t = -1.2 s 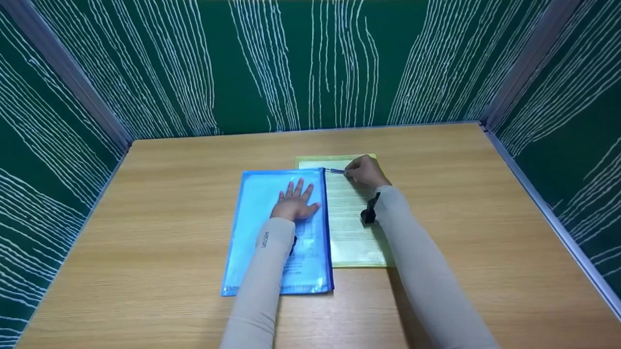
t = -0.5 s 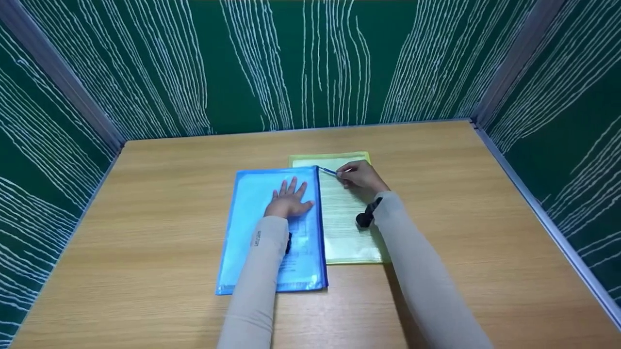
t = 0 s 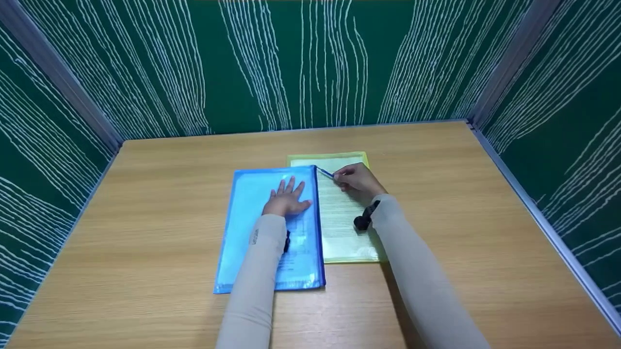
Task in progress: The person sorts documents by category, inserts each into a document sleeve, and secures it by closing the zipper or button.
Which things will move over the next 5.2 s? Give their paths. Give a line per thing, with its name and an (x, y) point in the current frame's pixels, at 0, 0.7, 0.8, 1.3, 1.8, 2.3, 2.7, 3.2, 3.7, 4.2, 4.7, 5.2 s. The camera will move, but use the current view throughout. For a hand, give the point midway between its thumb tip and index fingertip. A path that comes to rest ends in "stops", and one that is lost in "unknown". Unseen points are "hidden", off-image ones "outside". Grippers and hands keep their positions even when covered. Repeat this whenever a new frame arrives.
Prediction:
right hand: (346, 176) (343, 183) (343, 185) (341, 181) (338, 184) (343, 184) (344, 186) (344, 189) (344, 192) (344, 198) (345, 204) (346, 210)

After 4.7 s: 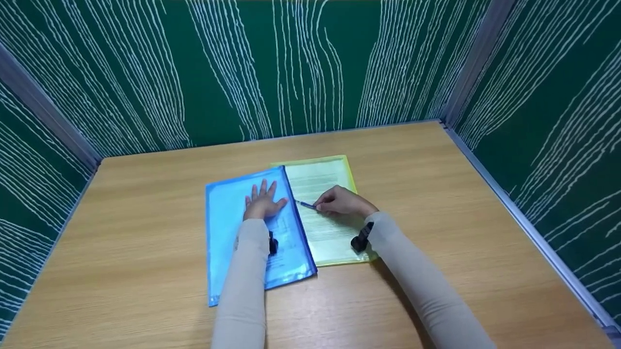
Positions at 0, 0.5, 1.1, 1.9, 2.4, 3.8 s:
blue zippered document sleeve: (254, 232) (252, 231) (250, 231) (247, 230) (247, 229) (239, 223)
right hand: (328, 207) (329, 212) (332, 220) (338, 233) (340, 239) (349, 255)

